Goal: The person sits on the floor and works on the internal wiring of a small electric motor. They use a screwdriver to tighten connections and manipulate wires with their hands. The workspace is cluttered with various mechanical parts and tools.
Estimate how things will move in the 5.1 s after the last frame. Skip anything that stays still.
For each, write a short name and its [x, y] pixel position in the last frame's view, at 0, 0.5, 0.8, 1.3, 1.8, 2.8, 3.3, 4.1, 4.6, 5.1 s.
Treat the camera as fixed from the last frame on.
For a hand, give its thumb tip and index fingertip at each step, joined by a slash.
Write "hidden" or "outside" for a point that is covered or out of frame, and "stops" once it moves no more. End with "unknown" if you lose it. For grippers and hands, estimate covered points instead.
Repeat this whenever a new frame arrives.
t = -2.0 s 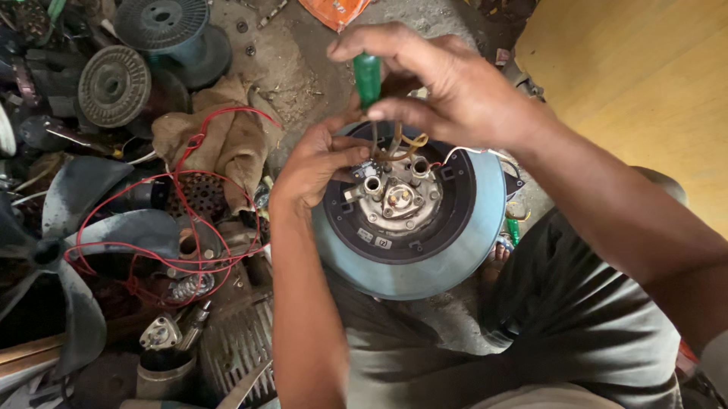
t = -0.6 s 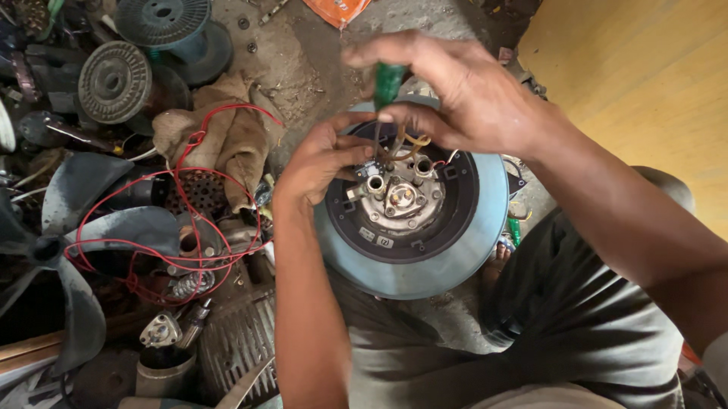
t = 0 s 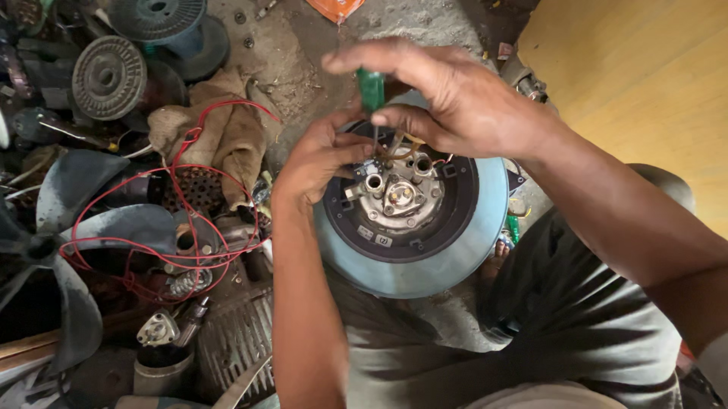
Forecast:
green-handled screwdriver: [373, 108] [364, 105] [373, 97] [368, 99] [365, 103] [412, 31] [382, 120] [399, 103] [445, 33] [416, 95]
left hand: [371, 151]/[370, 107] [369, 156]/[370, 111] [369, 154]/[368, 114] [369, 150]/[369, 116] [369, 148]/[369, 117] [364, 148]/[370, 114] [367, 154]/[368, 106] [369, 162]/[370, 108] [367, 174]/[367, 113] [398, 185]/[338, 119]
right hand: [376, 123]/[341, 63] [357, 125]/[338, 61] [374, 115]/[340, 40] [370, 121]/[340, 51] [368, 127]/[329, 50] [393, 81]/[383, 29] [391, 162]/[358, 102] [393, 131]/[380, 98] [453, 25]/[450, 8] [418, 101]/[400, 27]

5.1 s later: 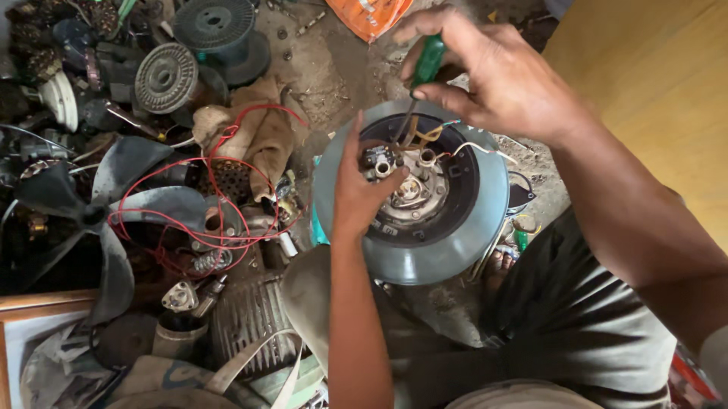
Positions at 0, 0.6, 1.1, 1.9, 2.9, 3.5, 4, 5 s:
green-handled screwdriver: [419, 86] [412, 86] [400, 87] [394, 126] [393, 139] [394, 144] [397, 145] hidden
right hand: [421, 93]/[407, 31] [408, 90]/[392, 33] [405, 113]/[381, 85] [408, 95]/[417, 86] [371, 105]/[410, 97] [378, 115]/[408, 103] [396, 114]/[405, 100] [384, 127]/[404, 115]

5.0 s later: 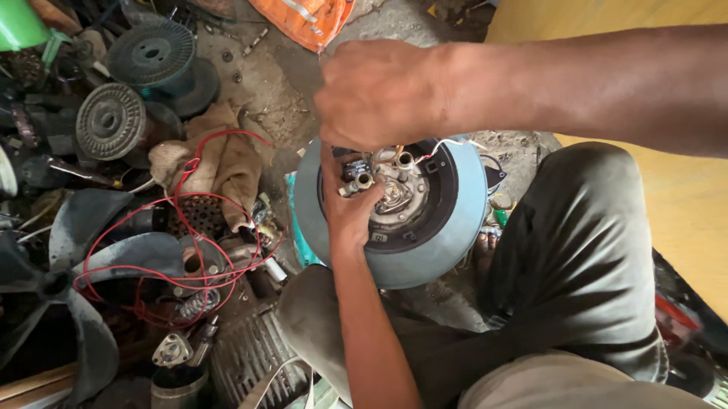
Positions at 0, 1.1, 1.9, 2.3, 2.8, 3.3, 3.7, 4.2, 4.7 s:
green-handled screwdriver: hidden [369, 154] [389, 112] [386, 124] hidden hidden hidden hidden hidden
left hand: [384, 186]/[330, 134] [384, 189]/[331, 129] [380, 190]/[325, 130] [381, 188]/[325, 130] [384, 183]/[345, 141] [382, 183]/[344, 150] [381, 188]/[336, 139] [384, 187]/[356, 151] [382, 188]/[328, 136]
right hand: [349, 134]/[366, 119] [363, 129]/[372, 120] [395, 112]/[400, 101] [400, 115]/[420, 108] [365, 156]/[368, 147] [362, 159]/[361, 155] [364, 158]/[366, 151] [362, 152]/[360, 145] [383, 126]/[381, 113]

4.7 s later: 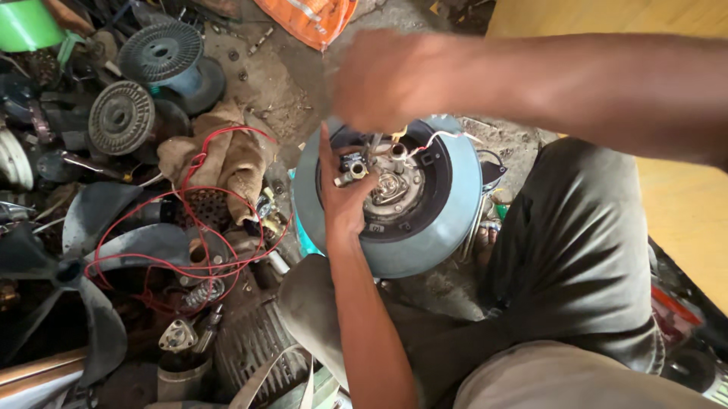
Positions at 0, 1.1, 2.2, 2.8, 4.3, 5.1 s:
green-handled screwdriver: hidden [358, 111] [399, 77] [390, 97] [377, 98] [379, 79]
round blue motor housing: [388, 186] [389, 179] [379, 174] [381, 172] [382, 174] [379, 177]
white wire: [453, 135] [453, 135] [453, 135] [408, 128] hidden [408, 111]
left hand: [378, 177]/[326, 128] [341, 157]/[323, 117] [342, 145]/[347, 104] [349, 144]/[342, 98] [350, 142]/[342, 97] [361, 140]/[354, 102]
right hand: [376, 114]/[375, 102] [385, 146]/[374, 145] [414, 102]/[405, 94] [418, 141]/[407, 127] [382, 126]/[384, 115] [386, 94]/[384, 88]

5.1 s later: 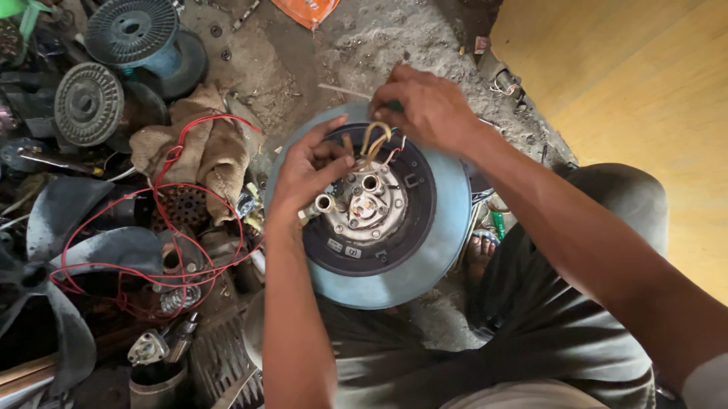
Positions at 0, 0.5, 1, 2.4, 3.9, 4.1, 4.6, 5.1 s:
green-handled screwdriver: [372, 99] [401, 92] [385, 109] hidden [398, 98] [407, 81] [440, 87] [465, 84]
white wire: [404, 139] [411, 132] [413, 146] [438, 142] [440, 160] [439, 143] [445, 122] [457, 124]
left hand: [350, 165]/[343, 120] [346, 156]/[338, 110] [352, 162]/[353, 119] [359, 152]/[357, 132] [338, 167]/[338, 129] [329, 180]/[336, 133] [329, 180]/[336, 136] [329, 176]/[330, 138]
right hand: [379, 117]/[378, 108] [412, 126]/[403, 112] [405, 139]/[388, 132] [485, 128]/[491, 117] [400, 145]/[376, 128] [406, 122]/[381, 102] [442, 128]/[411, 101] [461, 128]/[441, 116]

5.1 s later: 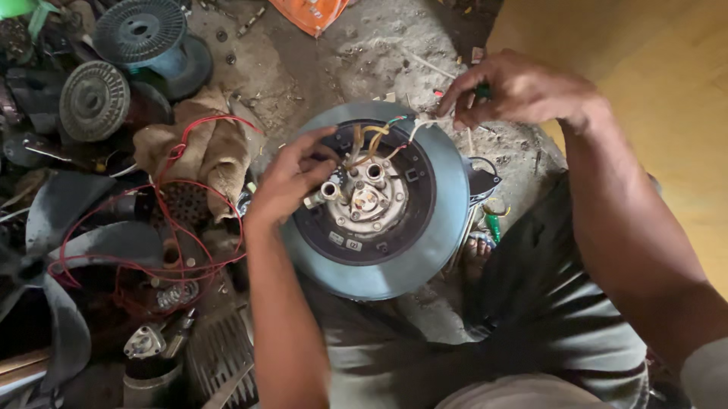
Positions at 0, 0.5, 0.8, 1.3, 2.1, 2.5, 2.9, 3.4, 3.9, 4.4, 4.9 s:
green-handled screwdriver: [461, 82] [463, 93] [465, 113] [459, 130] [476, 150] [488, 208] [478, 155] [476, 151] [470, 161] [478, 200] [468, 176]
round blue motor housing: [370, 201] [383, 214] stops
white wire: [453, 120] [439, 154] [437, 172] [430, 164] [437, 170] [435, 176] [437, 179] [438, 177] [437, 183] [431, 187] [431, 192]
left hand: [331, 168]/[332, 132] [346, 162]/[318, 124] [447, 205]/[390, 161] [440, 191]/[400, 152] [442, 191]/[408, 153] [437, 192]/[399, 158] [435, 192]/[397, 159] [442, 193]/[408, 158] [439, 197]/[406, 154] [441, 201]/[406, 153] [440, 203]/[401, 156]
right hand: [457, 122]/[438, 111] [451, 126]/[437, 126] [458, 152]/[434, 141] [452, 177]/[443, 168] [454, 177]/[453, 177] [452, 180]/[446, 185] [454, 201]/[457, 184] [457, 193]/[460, 184] [456, 205]/[457, 195] [453, 191]/[445, 202] [453, 211]/[454, 200]

